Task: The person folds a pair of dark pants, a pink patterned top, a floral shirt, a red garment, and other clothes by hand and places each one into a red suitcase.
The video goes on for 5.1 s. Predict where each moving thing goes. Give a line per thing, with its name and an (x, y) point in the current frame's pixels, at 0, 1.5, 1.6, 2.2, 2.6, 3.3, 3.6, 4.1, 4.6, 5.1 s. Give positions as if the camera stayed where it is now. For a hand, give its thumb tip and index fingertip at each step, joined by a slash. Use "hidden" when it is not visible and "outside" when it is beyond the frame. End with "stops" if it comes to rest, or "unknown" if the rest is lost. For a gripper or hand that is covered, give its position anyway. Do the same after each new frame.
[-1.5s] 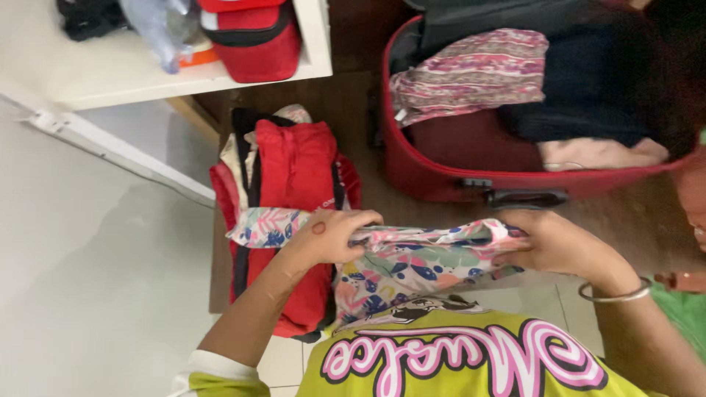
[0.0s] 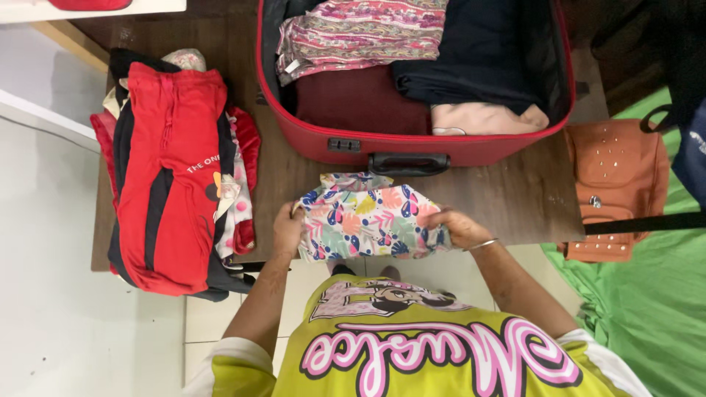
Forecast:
colorful leaf-print shirt: (370, 221) (380, 225) (383, 226) (375, 232) (369, 221) (367, 219) (369, 223) (374, 222) (374, 223) (378, 217)
left hand: (303, 208)/(301, 206) (304, 214)/(312, 204) (306, 217)/(313, 206) (314, 225)/(312, 209) (314, 223)/(313, 209) (310, 221)/(313, 211) (309, 220)/(312, 211) (313, 213)/(311, 208) (319, 212)/(307, 194) (345, 228)/(331, 198)
right hand: (426, 224)/(418, 219) (455, 207)/(448, 205) (449, 212)/(446, 203) (355, 203)/(351, 184) (378, 236)/(377, 225) (372, 243)/(362, 219) (383, 241)/(374, 224) (436, 223)/(429, 220) (417, 232)/(427, 203) (415, 246)/(428, 206)

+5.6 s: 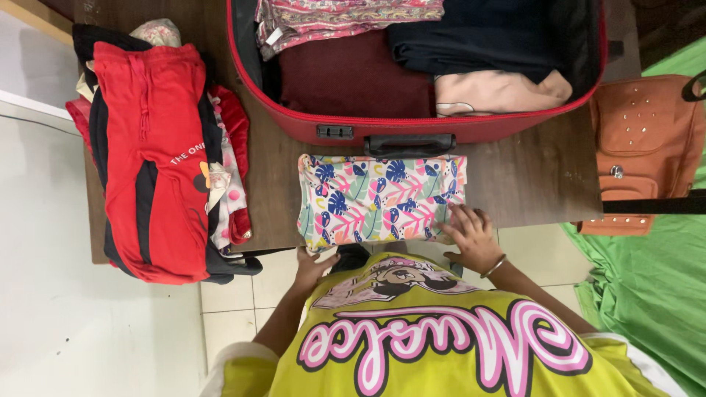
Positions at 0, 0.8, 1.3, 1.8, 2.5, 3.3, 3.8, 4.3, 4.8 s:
colorful leaf-print shirt: (381, 200) (374, 185) (377, 191) (377, 194) (378, 189) (379, 193) (392, 197) (365, 201) (359, 210)
left hand: (337, 253)/(313, 239) (295, 199)/(307, 197) (325, 194)/(337, 190) (330, 197)/(347, 197) (330, 198)/(346, 201) (339, 213)/(329, 206) (343, 220)/(336, 211) (349, 214)/(341, 193) (321, 195)/(370, 214)
right hand: (449, 247)/(440, 223) (450, 194)/(450, 186) (366, 235)/(360, 208) (370, 236)/(361, 201) (440, 192)/(446, 174) (454, 200)/(468, 189) (462, 202)/(471, 195) (378, 223)/(386, 204) (382, 242)/(367, 215)

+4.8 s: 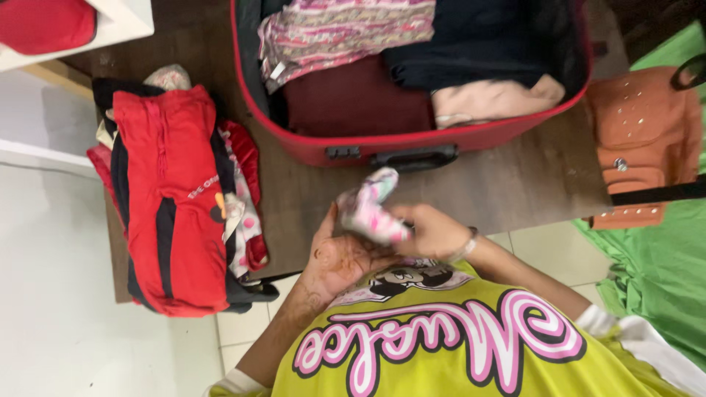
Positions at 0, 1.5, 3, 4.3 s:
colorful leaf-print shirt: (373, 212) (481, 82) (464, 96) (464, 96)
red pants: (171, 195) (171, 195) (190, 263) (371, 229)
left hand: (334, 205)/(382, 220) (305, 242)/(285, 229) (180, 252)/(174, 233) (347, 229)/(338, 202)
right hand: (396, 245)/(380, 221) (487, 122)/(476, 46) (239, 241)/(221, 202) (365, 216)/(354, 197)

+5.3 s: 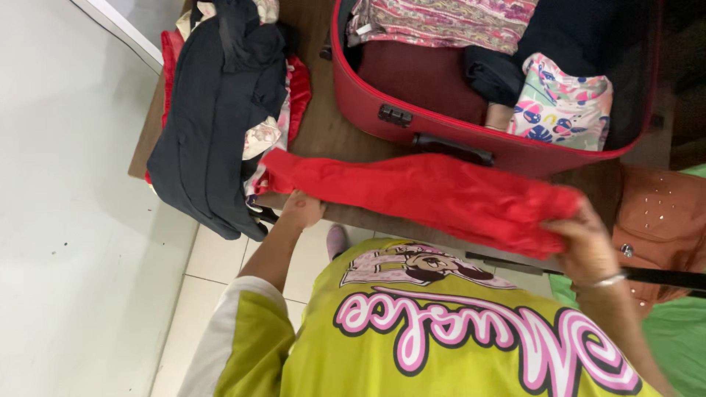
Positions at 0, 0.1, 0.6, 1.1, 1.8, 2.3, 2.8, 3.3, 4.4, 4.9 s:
red pants: (425, 196) (410, 201) (430, 197) (436, 196) (440, 197) (430, 200) (445, 203) (409, 208) (427, 96) (423, 100)
left hand: (330, 199)/(329, 179) (326, 201)/(325, 188) (294, 181)/(285, 172) (322, 146)/(320, 147) (329, 166)/(315, 166) (320, 180)/(302, 175) (358, 194)/(359, 190) (369, 208)/(367, 199) (372, 81)/(369, 65) (342, 110)/(337, 84)
right hand: (551, 222)/(552, 192) (524, 227)/(527, 204) (538, 222)/(568, 210) (539, 217)/(575, 214) (546, 220)/(570, 221) (523, 232)/(543, 238) (501, 229)/(505, 209) (447, 220)/(451, 219) (447, 139)/(458, 88) (460, 148)/(470, 97)

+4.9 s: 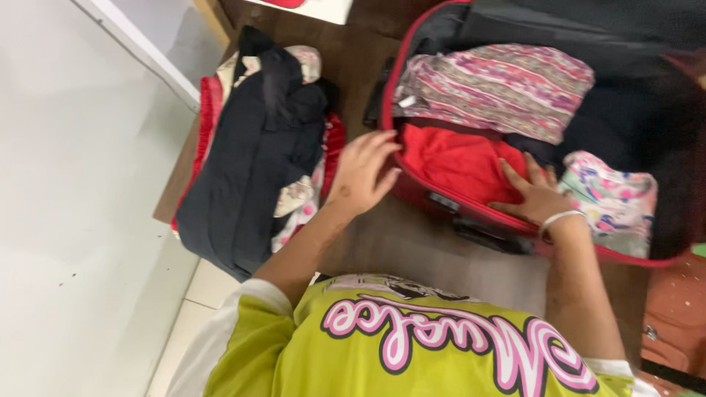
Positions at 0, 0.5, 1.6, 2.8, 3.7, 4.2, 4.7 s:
dark pants: (252, 160) (278, 176) (406, 285) (478, 291) (521, 336) (452, 270) (444, 284)
left hand: (388, 167)/(386, 145) (283, 130)/(288, 111) (386, 282)/(386, 264) (445, 255)/(449, 251) (448, 294)/(451, 283) (476, 252)/(472, 248) (493, 268)/(514, 243)
right hand: (491, 207)/(503, 161) (521, 191)/(545, 169) (508, 312)/(509, 296) (633, 330)/(636, 316) (687, 391)/(688, 375) (479, 254)/(479, 247) (501, 277)/(502, 260)

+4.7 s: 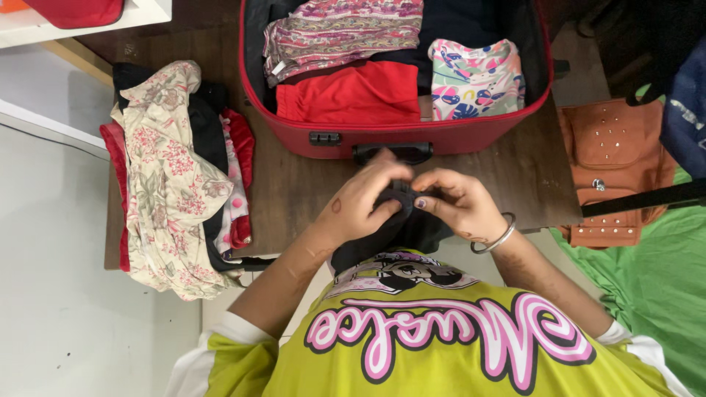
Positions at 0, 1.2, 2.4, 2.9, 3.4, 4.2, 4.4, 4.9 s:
dark pants: (395, 226) (353, 136) outside (446, 220) (429, 204) (485, 187) (463, 187) (440, 195)
left hand: (398, 200)/(401, 170) (298, 52)/(266, 15) outside (304, 231)/(311, 220) (268, 263)/(274, 254) (483, 197)/(507, 165) (457, 199)/(472, 167) (386, 219)/(364, 216)
right hand: (421, 202)/(416, 186) (460, 177)/(459, 160) unknown

